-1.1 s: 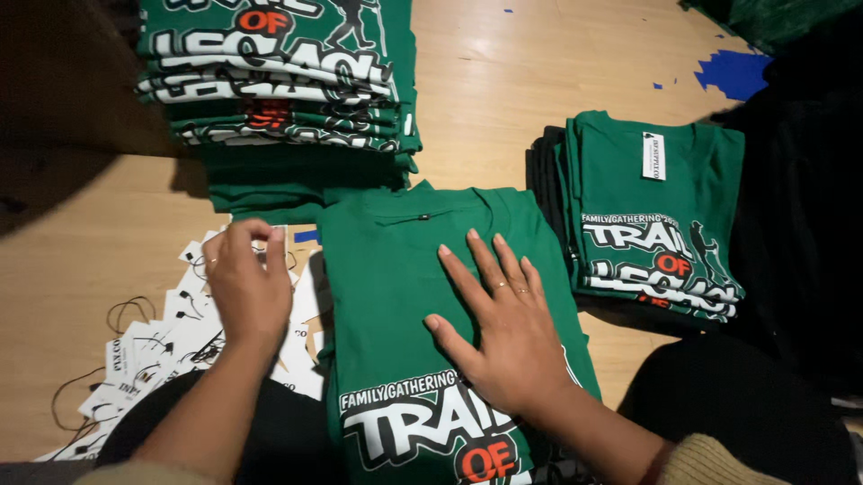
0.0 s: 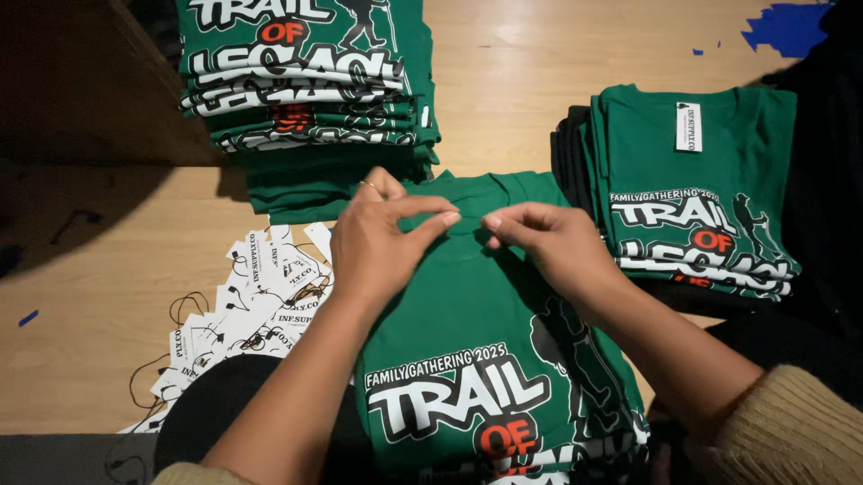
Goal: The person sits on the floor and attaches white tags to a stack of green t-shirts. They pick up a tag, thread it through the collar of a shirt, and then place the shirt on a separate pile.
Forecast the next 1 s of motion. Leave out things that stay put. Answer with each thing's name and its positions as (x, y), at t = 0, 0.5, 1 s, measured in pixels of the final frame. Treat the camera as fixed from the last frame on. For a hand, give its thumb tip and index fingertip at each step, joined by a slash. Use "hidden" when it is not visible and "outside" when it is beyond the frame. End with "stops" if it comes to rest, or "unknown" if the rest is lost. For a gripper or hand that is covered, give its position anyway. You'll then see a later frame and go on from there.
left hand: (449, 222)/(448, 211) (444, 212)/(442, 201) (420, 203)/(419, 203)
right hand: (489, 225)/(485, 224) (451, 203)/(456, 204) (443, 204)/(450, 194)

